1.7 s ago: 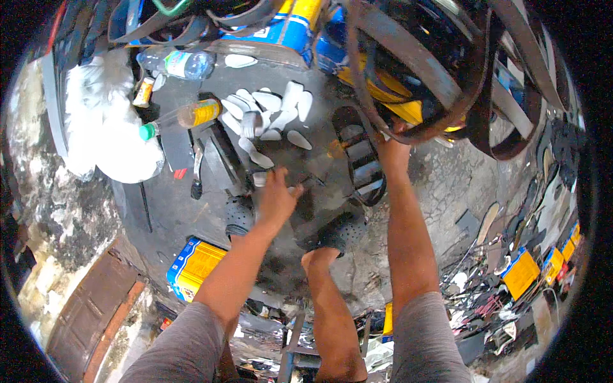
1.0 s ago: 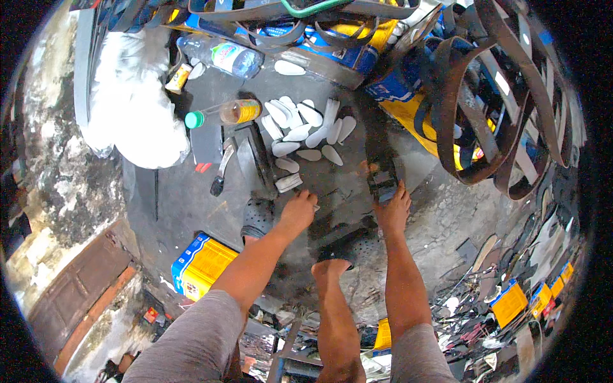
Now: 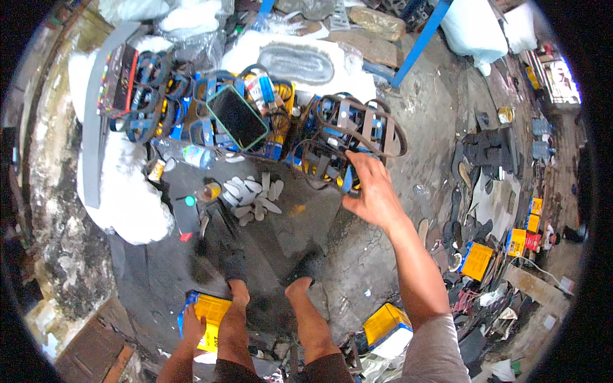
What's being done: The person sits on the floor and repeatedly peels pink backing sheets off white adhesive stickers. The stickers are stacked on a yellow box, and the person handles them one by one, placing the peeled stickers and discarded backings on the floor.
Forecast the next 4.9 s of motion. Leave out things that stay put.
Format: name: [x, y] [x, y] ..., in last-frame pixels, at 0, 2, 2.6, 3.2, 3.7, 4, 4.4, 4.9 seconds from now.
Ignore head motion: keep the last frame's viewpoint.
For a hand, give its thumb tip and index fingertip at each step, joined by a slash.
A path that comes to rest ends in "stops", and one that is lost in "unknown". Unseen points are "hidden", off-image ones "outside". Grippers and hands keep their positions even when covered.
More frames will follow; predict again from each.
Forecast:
left hand: [203, 318]/[192, 302] [319, 260]/[299, 239] [402, 134]/[381, 121] [371, 172]/[353, 170] [457, 77]/[442, 70] [453, 90]/[438, 86] [457, 51]/[449, 46] [483, 30]/[474, 26]
right hand: [348, 198]/[350, 153] [435, 314]/[433, 310] [476, 272]/[474, 269] [477, 233]/[475, 233] [515, 185]/[513, 185] [513, 176]/[511, 177] [515, 171]/[514, 173] [520, 153]/[519, 153]

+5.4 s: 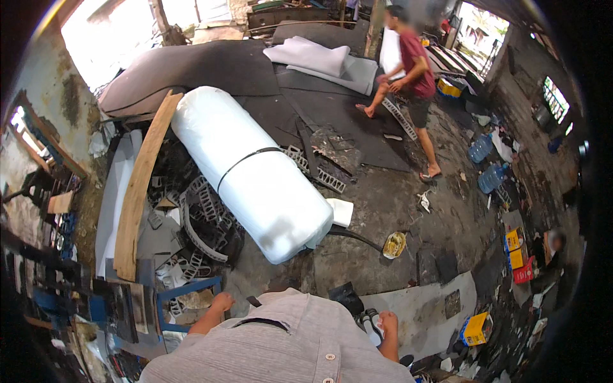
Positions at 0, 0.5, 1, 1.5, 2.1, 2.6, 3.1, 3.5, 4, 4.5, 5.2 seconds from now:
left hand: [237, 304]/[230, 302] [247, 259]/[240, 255] [308, 233]/[299, 230] [310, 237]/[300, 237] [334, 181]/[328, 183] [322, 177]/[315, 182] [351, 222]/[348, 231] [341, 199]/[333, 206] [356, 214]/[350, 223] [352, 211]/[345, 219] [348, 206]/[339, 213]
right hand: [380, 314]/[379, 314] [364, 325]/[365, 325] [418, 283]/[416, 286] [418, 276]/[416, 275] [430, 197]/[427, 196] [412, 160]/[410, 161] [411, 145]/[410, 145] [412, 166]/[413, 168] [413, 154]/[414, 156] [414, 151]/[414, 153] [414, 158]/[415, 160]

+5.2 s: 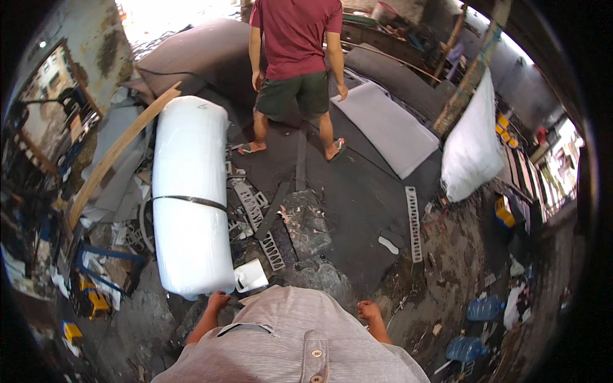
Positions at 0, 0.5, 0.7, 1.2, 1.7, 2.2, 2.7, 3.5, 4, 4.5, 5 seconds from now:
left hand: [231, 296]/[224, 294] [230, 290]/[226, 282] [229, 284]/[226, 277] [240, 268]/[236, 264] [241, 273]/[237, 268] [237, 300]/[232, 300] [247, 348]/[243, 349] outside/[277, 382] [290, 351]/[293, 350] [262, 361]/[267, 356] [265, 333]/[267, 331]
right hand: [356, 303]/[357, 305] [351, 315]/[351, 317] [346, 320]/[347, 322] [342, 323]/[342, 326] [344, 331]/[343, 330] [361, 308]/[360, 308] [353, 252]/[353, 252] [203, 279]/[203, 275] [158, 311]/[160, 310] [142, 338]/[143, 339] outside

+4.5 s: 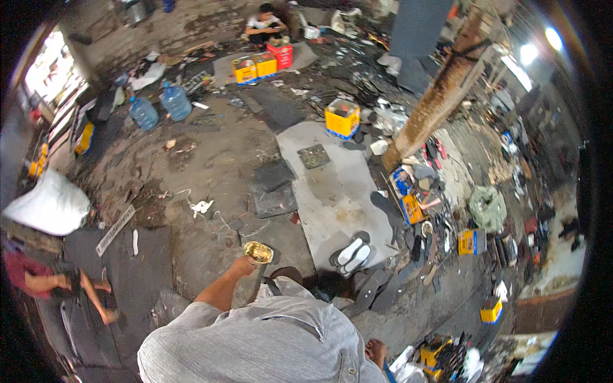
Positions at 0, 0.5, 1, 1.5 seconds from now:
left hand: [257, 267]/[252, 267] [241, 285]/[238, 285] [231, 274]/[227, 278] [294, 334]/[295, 338]
right hand: [371, 341]/[371, 339] [367, 283]/[364, 282] [339, 196]/[338, 189] [347, 204]/[351, 205]

